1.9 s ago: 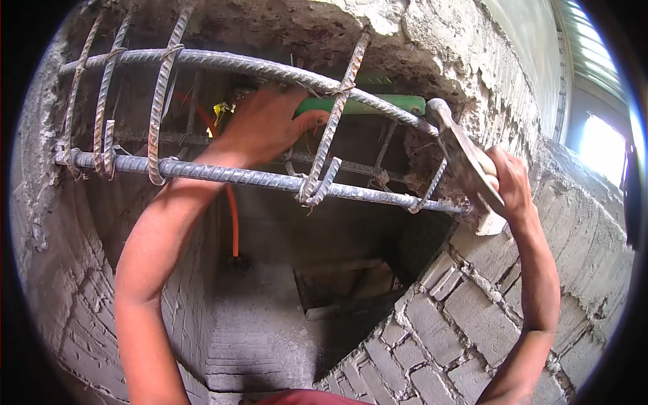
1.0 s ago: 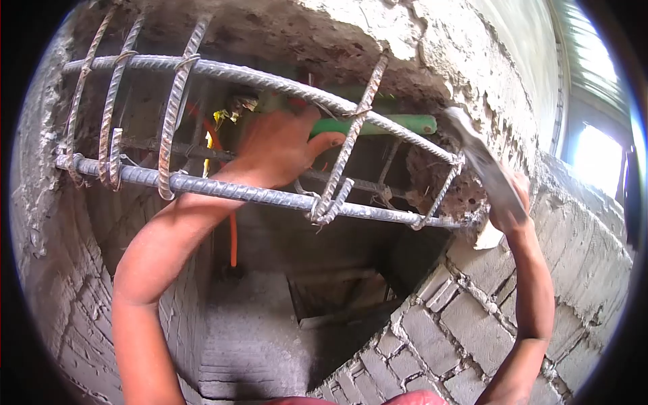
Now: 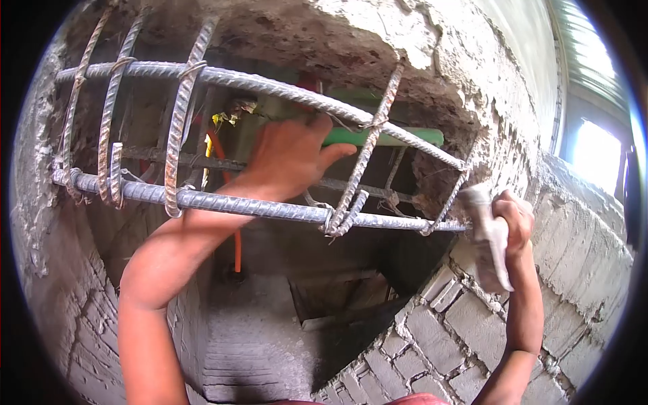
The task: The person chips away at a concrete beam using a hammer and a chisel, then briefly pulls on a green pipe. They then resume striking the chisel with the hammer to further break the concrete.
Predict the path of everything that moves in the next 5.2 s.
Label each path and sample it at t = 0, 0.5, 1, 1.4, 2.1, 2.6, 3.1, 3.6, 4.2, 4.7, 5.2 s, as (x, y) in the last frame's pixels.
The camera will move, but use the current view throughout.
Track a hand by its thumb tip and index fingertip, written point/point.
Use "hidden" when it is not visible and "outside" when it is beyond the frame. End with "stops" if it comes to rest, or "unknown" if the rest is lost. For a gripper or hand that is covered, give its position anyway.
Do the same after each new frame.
claw hammer with wooden handle: (493, 231) (448, 239) (458, 242) (461, 203) (465, 194) (465, 241) (468, 277) (467, 209) (465, 240) (462, 282) (451, 318)
green pipe with nail tip: (356, 137) (363, 132) (355, 132) (357, 133) (356, 133) (353, 132) (354, 131) (354, 133) (356, 131) (352, 138) (373, 127)
left hand: (349, 147)/(319, 130) (341, 142)/(322, 120) (343, 146)/(324, 116) (345, 146)/(321, 124) (347, 145)/(324, 127) (347, 145)/(323, 124) (345, 143)/(319, 124) (349, 146)/(319, 129) (348, 142)/(318, 132) (346, 148)/(315, 131) (360, 146)/(326, 141)
right hand: (482, 216)/(496, 210) (453, 250)/(476, 221) (474, 255)/(496, 224) (477, 220)/(500, 192) (480, 212)/(503, 192) (478, 249)/(501, 215) (479, 272)/(497, 232) (481, 227)/(506, 195) (475, 254)/(501, 214) (463, 288)/(491, 252) (436, 334)/(414, 296)

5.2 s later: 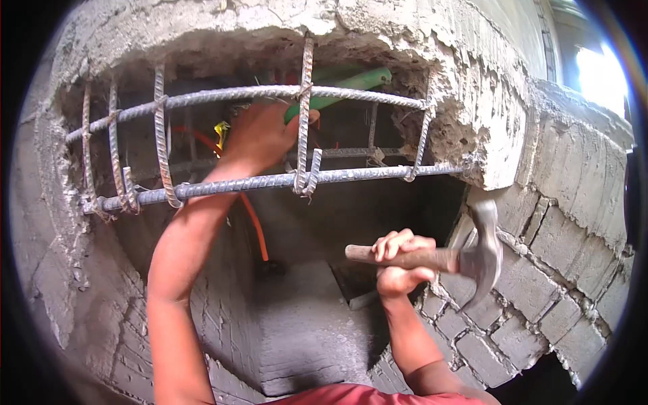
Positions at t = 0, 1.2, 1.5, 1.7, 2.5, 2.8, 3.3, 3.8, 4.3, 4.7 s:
claw hammer with wooden handle: (448, 260) (454, 184) (478, 187) (516, 180) (508, 128) (470, 128) (496, 159) (482, 158) (479, 131) (502, 129)
green pipe with nail tip: (326, 95) (324, 109) (317, 106) (313, 104) (311, 104) (310, 105) (313, 118) (315, 102) stops
left hand: (316, 115)/(292, 120) (310, 126)/(289, 120) (310, 119)/(293, 115) (309, 115)/(288, 113) (306, 118)/(293, 114) (306, 118)/(290, 118) (310, 126)/(287, 119) (304, 117)/(281, 115) (304, 110)/(281, 113) (307, 110)/(284, 115)
right hand: (432, 279)/(407, 242) (428, 226)/(407, 202) (459, 195)/(463, 183) (483, 148)/(483, 152) (479, 129)/(488, 124) (473, 144)/(480, 121) (496, 171)/(500, 139) (486, 168)/(494, 138) (484, 140)/(487, 112) (483, 131)/(487, 108)

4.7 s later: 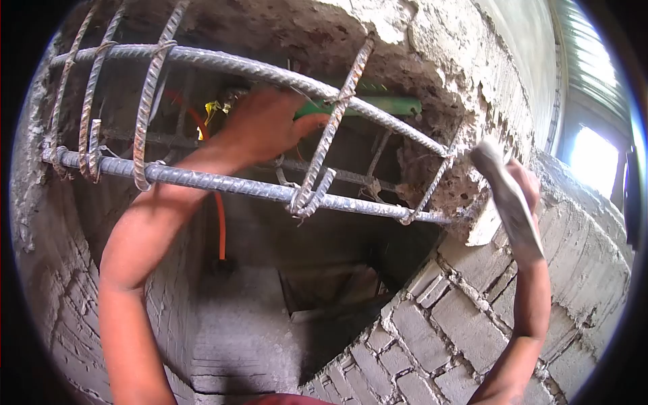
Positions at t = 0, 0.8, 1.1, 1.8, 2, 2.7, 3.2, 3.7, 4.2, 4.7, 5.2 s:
claw hammer with wooden handle: (511, 197) (476, 156) (471, 151) (482, 165) (517, 211) (475, 173) (462, 321) (342, 358) (354, 356) (369, 362) (427, 337)
green pipe with nail tip: (336, 107) (331, 107) (329, 109) (333, 107) (332, 109) (337, 108) (301, 115) (249, 209) (295, 362) (319, 371) (354, 325)
left hand: (323, 118)/(294, 115) (325, 122)/(297, 114) (326, 121)/(299, 112) (325, 119)/(293, 116) (323, 119)/(297, 111) (321, 118)/(291, 109) (279, 138)/(246, 130) (234, 223)/(259, 248) (284, 365)/(272, 359) (308, 380)/(296, 372) (340, 345)/(334, 327)
right hand: (496, 195)/(500, 172) (490, 174)/(497, 161) (482, 164)/(491, 157) (495, 177)/(500, 159) (506, 187)/(513, 166) (490, 186)/(496, 162) (447, 301)/(460, 289) (339, 373)/(324, 373) (333, 365)/(336, 352) (351, 367)/(352, 362) (401, 344)/(409, 314)

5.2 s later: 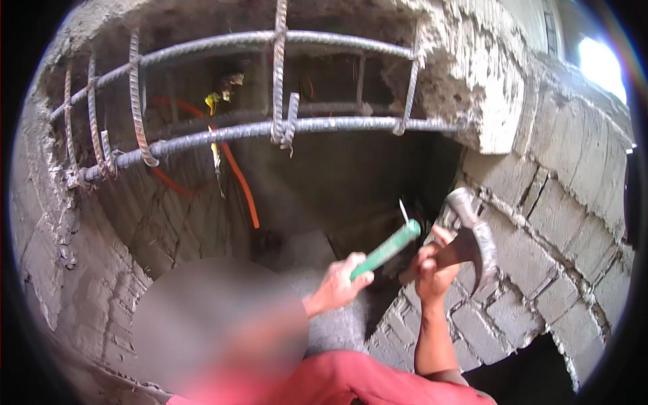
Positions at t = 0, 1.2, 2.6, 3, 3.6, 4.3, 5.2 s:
claw hammer with wooden handle: (454, 251) outside hidden (496, 391) (403, 320) (479, 349) outside
green pipe with nail tip: (383, 253) outside hidden hidden hidden hidden hidden
steel chisel with orange grip: hidden hidden hidden (488, 384) (355, 280) (446, 82) (452, 72)
left hand: (372, 276)/(364, 259) (371, 105)/(378, 120) unknown
right hand: (426, 261)/(433, 230) outside unknown

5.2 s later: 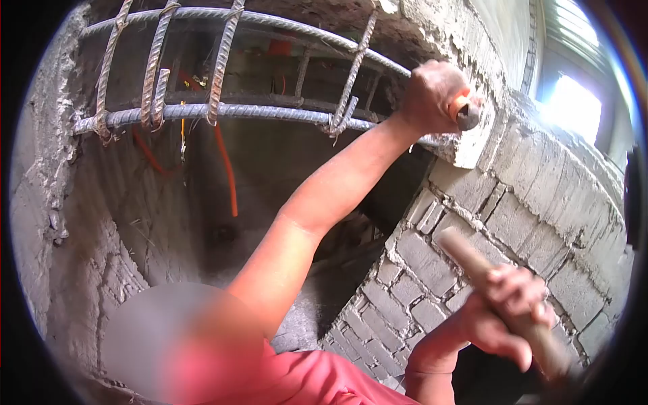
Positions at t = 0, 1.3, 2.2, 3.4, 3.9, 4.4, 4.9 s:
claw hammer with wooden handle: (516, 312) (458, 201) (520, 310) (469, 196) (471, 202) (466, 198) (477, 190)
steel chisel with orange grip: (450, 102) (454, 103) (458, 100) (449, 101) (458, 97) stops
left hand: (476, 100)/(460, 98) (471, 114)/(463, 105) (479, 107)/(464, 96) (467, 119)/(458, 108) (474, 101)/(465, 91) stops
right hand: (518, 369)/(539, 307) (445, 214)/(424, 206) (502, 344)/(504, 293) (464, 219)/(430, 216) (505, 278)/(482, 255) (450, 218)/(437, 217) (479, 258)/(474, 241)

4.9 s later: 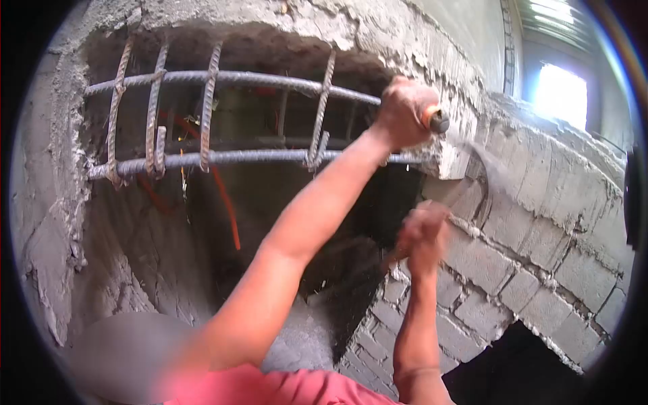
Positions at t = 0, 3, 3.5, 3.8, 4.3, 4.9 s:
claw hammer with wooden handle: (453, 199) (455, 210) (433, 209) (546, 314) (529, 311) (495, 340)
left hand: (438, 114)/(430, 109) (436, 125)/(424, 121) (440, 124)/(427, 122) stops
right hand: (462, 263)/(457, 249) (450, 230)/(419, 227) (428, 223)/(399, 229) (553, 377)/(563, 335) (540, 370)/(545, 323) (496, 366)/(491, 320)

